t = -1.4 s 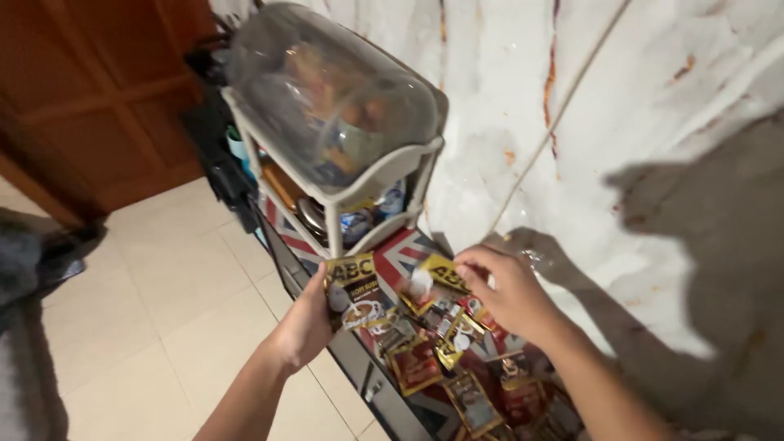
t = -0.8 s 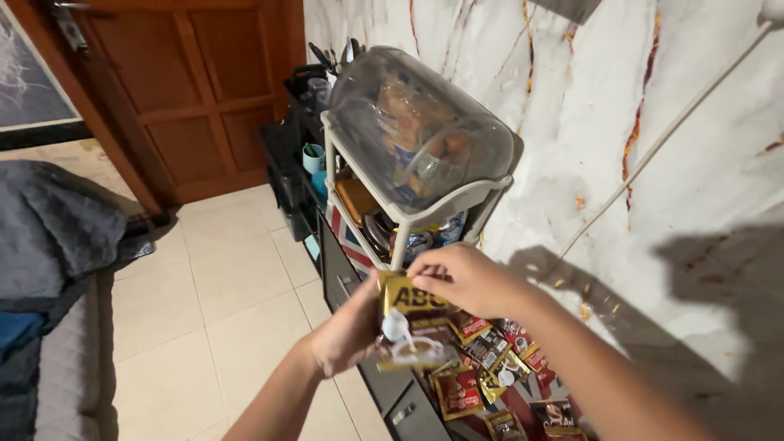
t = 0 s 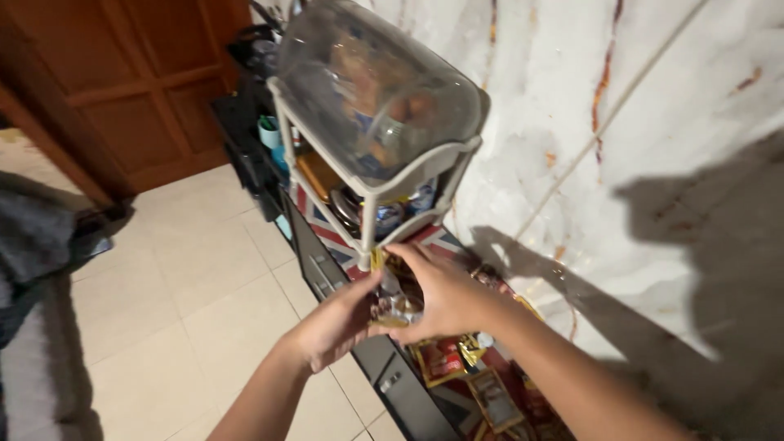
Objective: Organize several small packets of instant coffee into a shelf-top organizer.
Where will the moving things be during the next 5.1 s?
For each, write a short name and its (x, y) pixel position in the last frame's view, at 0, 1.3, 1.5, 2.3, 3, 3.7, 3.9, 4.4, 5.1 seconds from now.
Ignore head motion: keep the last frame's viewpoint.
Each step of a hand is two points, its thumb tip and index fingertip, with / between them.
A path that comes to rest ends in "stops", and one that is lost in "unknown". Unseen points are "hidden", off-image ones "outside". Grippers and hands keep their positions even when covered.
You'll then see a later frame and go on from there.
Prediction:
stack of yellow-brown ABC coffee sachets: (394, 294) (376, 316) (375, 313) (394, 308) outside hidden hidden hidden hidden
yellow-brown ABC coffee sachet: (473, 350) (468, 342) (473, 335) (480, 326) outside hidden hidden hidden hidden
left hand: (378, 269)/(408, 283) (380, 301)/(402, 315) (379, 298)/(402, 310) (404, 300)/(425, 309) outside unknown
right hand: (395, 341)/(385, 247) (462, 349)/(465, 357) (480, 343)/(485, 344) (477, 288)/(487, 285) outside unknown

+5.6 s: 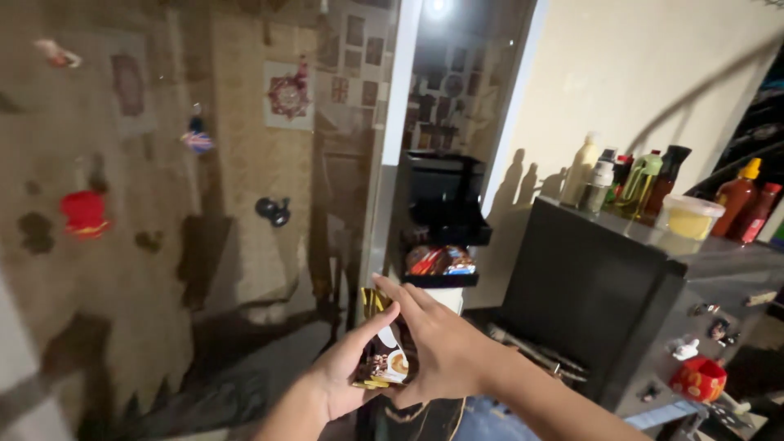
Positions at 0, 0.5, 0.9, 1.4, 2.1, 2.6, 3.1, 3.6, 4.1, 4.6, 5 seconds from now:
stack of yellow-brown ABC coffee sachets: (385, 343) (461, 230) (469, 203) (483, 204) (468, 209) (465, 223) (460, 215) (459, 212) (455, 214) (457, 216) (460, 208)
left hand: (391, 309)/(415, 326) (470, 210)/(480, 222) (483, 194)/(489, 202) (488, 187)/(503, 197) (446, 219)/(444, 205) (448, 226)/(442, 215) (447, 214)/(441, 213) (444, 201)/(441, 199) (443, 208)/(444, 194) stops
right hand: (396, 399)/(380, 274) (463, 264)/(460, 182) (491, 205)/(474, 174) (493, 206)/(499, 195) (476, 208)/(463, 189) (470, 219)/(456, 202) (466, 204)/(463, 187) (469, 229)/(465, 206) (463, 223)/(462, 199) (468, 226)/(459, 201) (468, 229)/(456, 204)

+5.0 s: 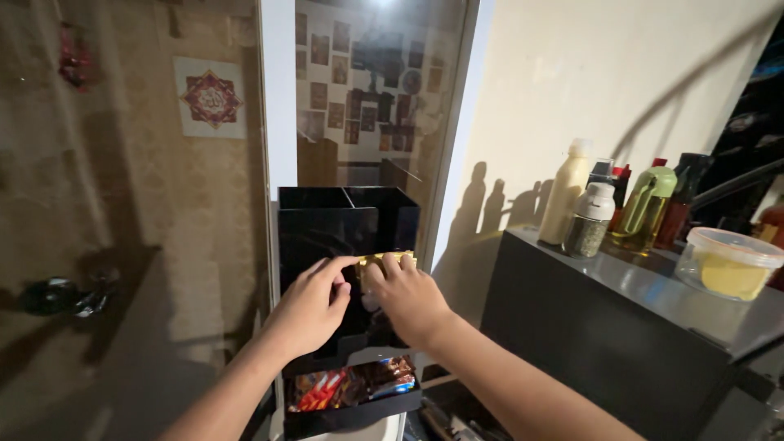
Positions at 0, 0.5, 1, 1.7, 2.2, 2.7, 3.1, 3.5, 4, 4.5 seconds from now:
left hand: (346, 286)/(355, 261) (345, 285)/(352, 272) (273, 297)/(277, 290) unknown
right hand: (399, 308)/(378, 269) (396, 326)/(383, 292) (382, 307)/(382, 280) unknown

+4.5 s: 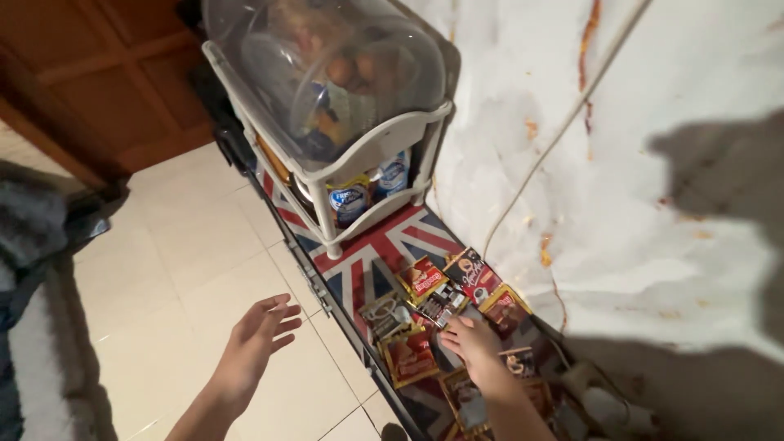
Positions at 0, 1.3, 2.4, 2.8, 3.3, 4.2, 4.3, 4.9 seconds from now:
yellow-brown ABC Kopi Susu sachet: (442, 305) (283, 334) (321, 354) (357, 343) (273, 345) (265, 333) (277, 326) (276, 314)
yellow-brown ABC coffee sachet: (387, 316) (387, 316) (387, 316) (387, 316) (387, 316) (408, 317) (424, 300) (381, 301)
left hand: (277, 305)/(290, 299) (216, 310)/(302, 285) (301, 318)/(306, 320) (342, 342)/(353, 315) (277, 350)/(297, 342) (267, 334)/(283, 333) (278, 326)/(295, 326) (256, 299)/(300, 311)
right hand: (451, 318)/(447, 320) (320, 288)/(318, 282) (351, 339)/(358, 322) (384, 329)/(387, 320) (392, 319)/(400, 320) (408, 312)/(420, 304) (428, 291)/(435, 288) (370, 254)/(388, 254)

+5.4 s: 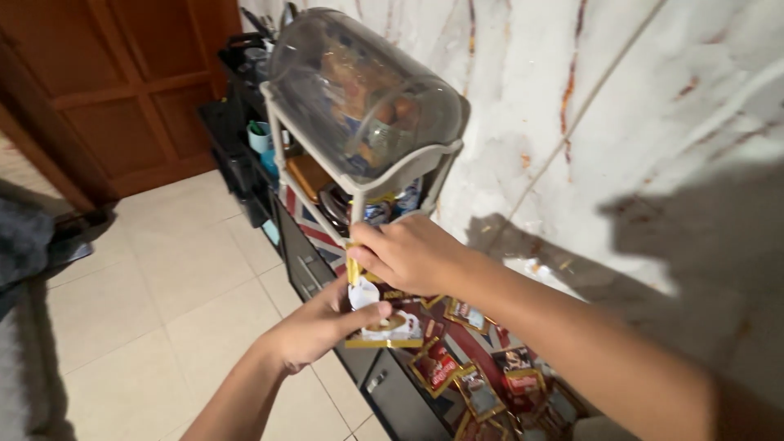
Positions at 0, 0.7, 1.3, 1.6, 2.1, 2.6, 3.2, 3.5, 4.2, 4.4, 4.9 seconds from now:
yellow-brown ABC Kopi Susu sachet: (374, 309) (461, 241) (435, 241) (421, 245) (485, 286) outside hidden hidden hidden hidden hidden
yellow-brown ABC coffee sachet: (385, 311) (479, 252) hidden hidden hidden hidden hidden hidden hidden hidden hidden
left hand: (387, 303)/(391, 275) (468, 227)/(473, 234) (431, 202)/(468, 221) (426, 215)/(455, 229) (482, 253)/(515, 275) outside unknown
right hand: (353, 254)/(363, 245) (461, 298)/(461, 185) (442, 297)/(430, 177) (426, 303)/(414, 181) (489, 344)/(485, 229) outside unknown

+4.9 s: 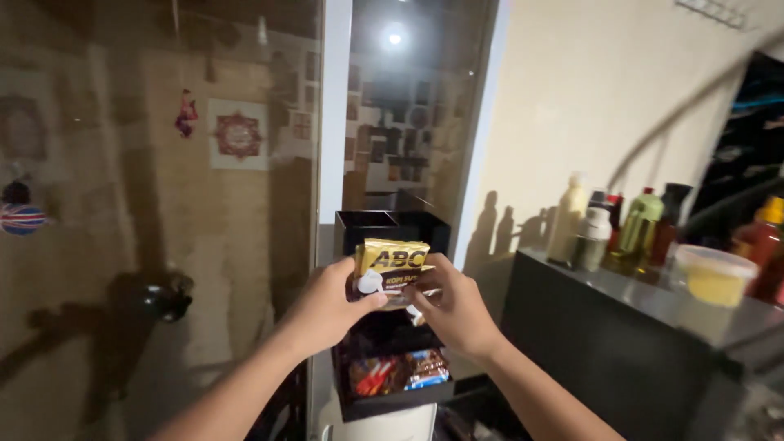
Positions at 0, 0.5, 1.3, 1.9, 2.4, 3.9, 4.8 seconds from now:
yellow-brown ABC Kopi Susu sachet: (392, 273) (383, 278) (376, 288) (376, 287) (368, 294) hidden hidden
left hand: (384, 296)/(378, 272) (372, 286)/(361, 278) (362, 281)/(355, 265) (360, 283)/(356, 267) (316, 304)/(312, 298) unknown
right hand: (408, 290)/(415, 268) (398, 290)/(407, 276) (391, 284)/(398, 268) (395, 278)/(391, 265) (382, 276)/(379, 268) outside unknown

